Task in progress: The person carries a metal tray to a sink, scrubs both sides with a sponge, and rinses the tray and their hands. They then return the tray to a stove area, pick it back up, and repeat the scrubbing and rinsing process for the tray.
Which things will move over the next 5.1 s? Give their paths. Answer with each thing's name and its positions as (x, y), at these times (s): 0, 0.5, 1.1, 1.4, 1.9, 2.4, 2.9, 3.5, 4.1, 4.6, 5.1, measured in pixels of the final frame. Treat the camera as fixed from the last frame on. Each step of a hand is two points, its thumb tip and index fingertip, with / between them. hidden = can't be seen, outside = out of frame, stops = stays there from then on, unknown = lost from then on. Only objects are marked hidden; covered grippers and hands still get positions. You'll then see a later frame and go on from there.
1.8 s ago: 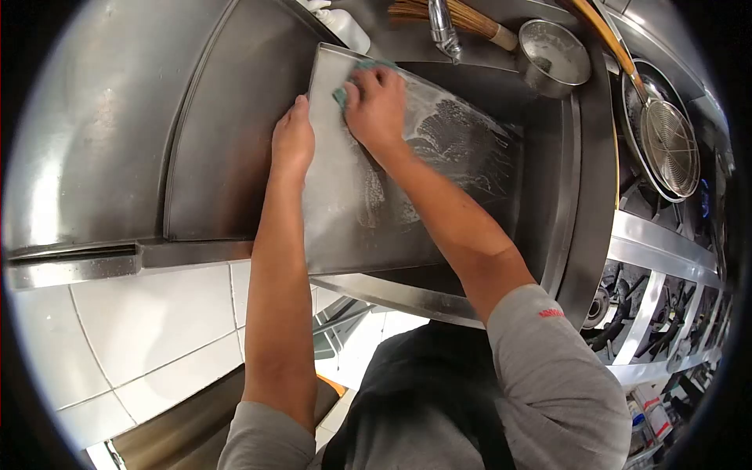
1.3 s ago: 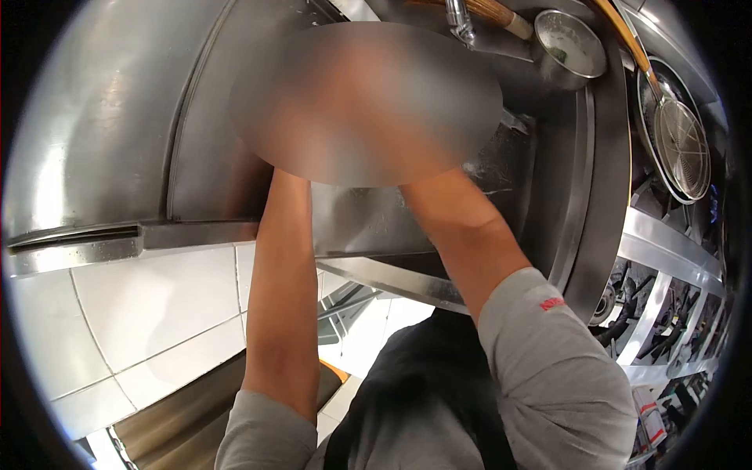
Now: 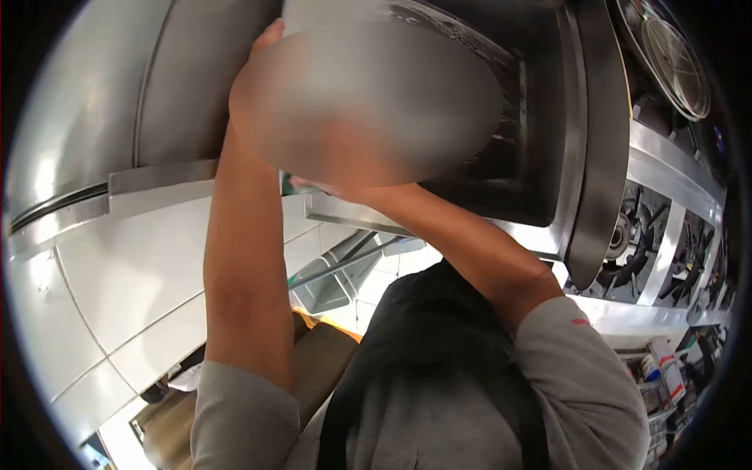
large stainless steel tray: (382, 100) (393, 95) (384, 86) (385, 78) (383, 78) (377, 93) (383, 81) (380, 89) (381, 102) (375, 101) (373, 109)
green scouring sponge: (294, 182) (327, 138) (415, 64) (409, 85) (439, 24) (510, 60) (464, 74) (456, 71) (458, 86) (504, 149) (490, 154)
left hand: (280, 21)/(296, 27) (280, 21)/(292, 30) (278, 25)/(280, 37) (274, 22)/(280, 32) (279, 18)/(273, 33) (269, 29)/(262, 39) (276, 26)/(268, 36) (276, 24)/(269, 32) (270, 24)/(266, 30) (272, 20)/(272, 33) (271, 20)/(281, 28)
right hand: (311, 177)/(326, 150) (344, 143)/(353, 108) (413, 75)/(427, 65) (400, 90)/(413, 68) (430, 30)/(436, 18) (500, 62)/(506, 65) (468, 74)/(485, 71) (458, 67)/(478, 59) (458, 83)/(474, 73) (497, 143)/(503, 145) (478, 153)/(483, 157)

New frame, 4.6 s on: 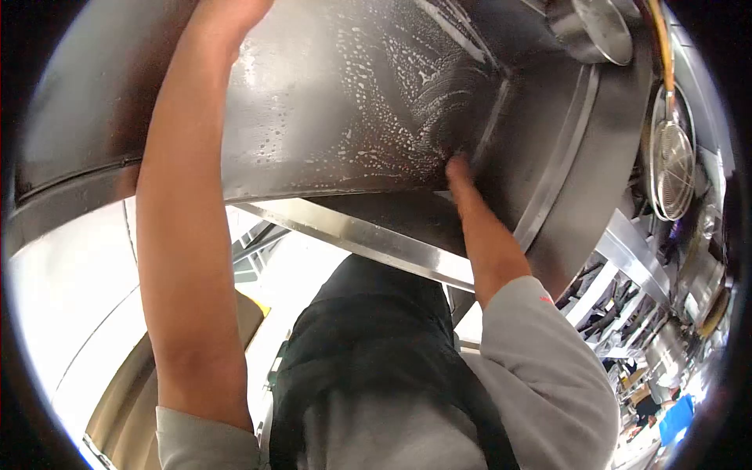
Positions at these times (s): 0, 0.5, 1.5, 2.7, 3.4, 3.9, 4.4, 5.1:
large stainless steel tray: (350, 88) (349, 98) (364, 68) outside outside stops
green scouring sponge: (456, 157) (444, 162) (445, 129) (325, 65) (349, 58) (601, 4) (601, 22) (601, 22)
right hand: (452, 151)/(457, 154) (433, 161)/(436, 165) (437, 125)/(454, 120) (313, 73)/(346, 42) (337, 70)/(355, 46) unknown

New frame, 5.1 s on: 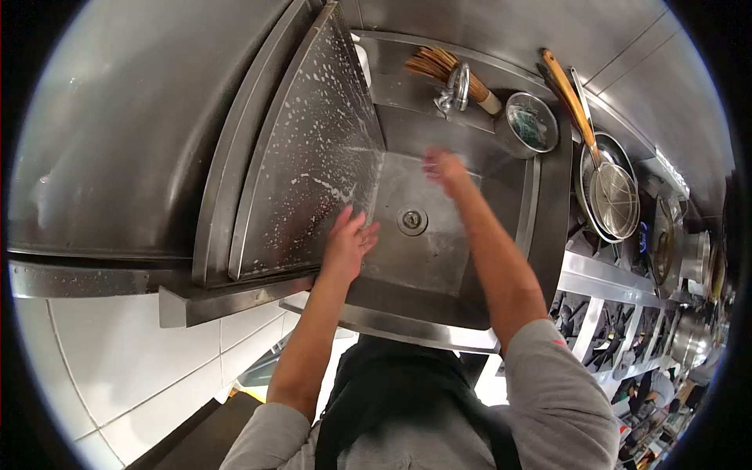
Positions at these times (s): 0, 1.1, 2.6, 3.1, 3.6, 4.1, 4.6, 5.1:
left hand: (359, 217)/(352, 208) (430, 157)/(428, 157) (431, 135)/(441, 138) (440, 130)/(448, 129) (427, 122)/(440, 127) (448, 124)/(456, 125) (373, 168)/(387, 162) (380, 282)/(390, 276)
right hand: (430, 150)/(425, 151) (445, 117)/(437, 119) (447, 141)/(441, 139) (454, 136)/(444, 133) (457, 131)/(436, 126) (465, 129)/(455, 126) (425, 121)/(411, 124) (406, 98)/(381, 104)

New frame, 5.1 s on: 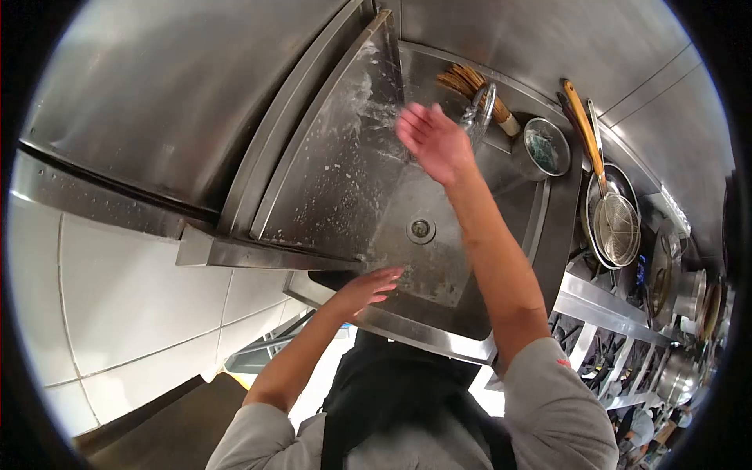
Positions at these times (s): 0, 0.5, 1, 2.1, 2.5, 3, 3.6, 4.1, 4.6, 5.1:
left hand: (391, 276)/(399, 273) (299, 393)/(301, 391) (290, 408)/(293, 406) (296, 418)/(297, 413) (290, 403)/(293, 399) (298, 411)/(299, 407) (297, 408)/(297, 402) (288, 397)/(290, 394) stops
right hand: (439, 107)/(416, 109) (428, 115)/(403, 125) (365, 111)/(335, 125) (478, 149)/(470, 148) (427, 88)/(407, 84) (459, 148)/(452, 145) (421, 88)/(424, 80) (436, 131)/(419, 132) (405, 161)/(390, 167) (443, 221)/(444, 228)

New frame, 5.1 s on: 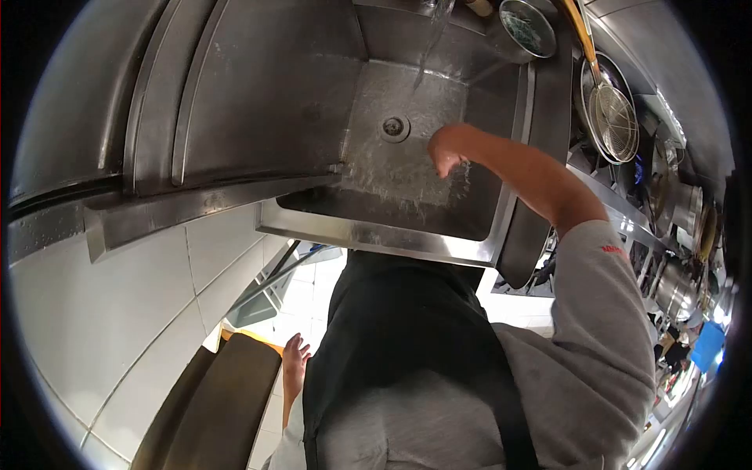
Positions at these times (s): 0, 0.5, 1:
right hand: (417, 112)/(420, 119) (439, 68)/(440, 75) outside

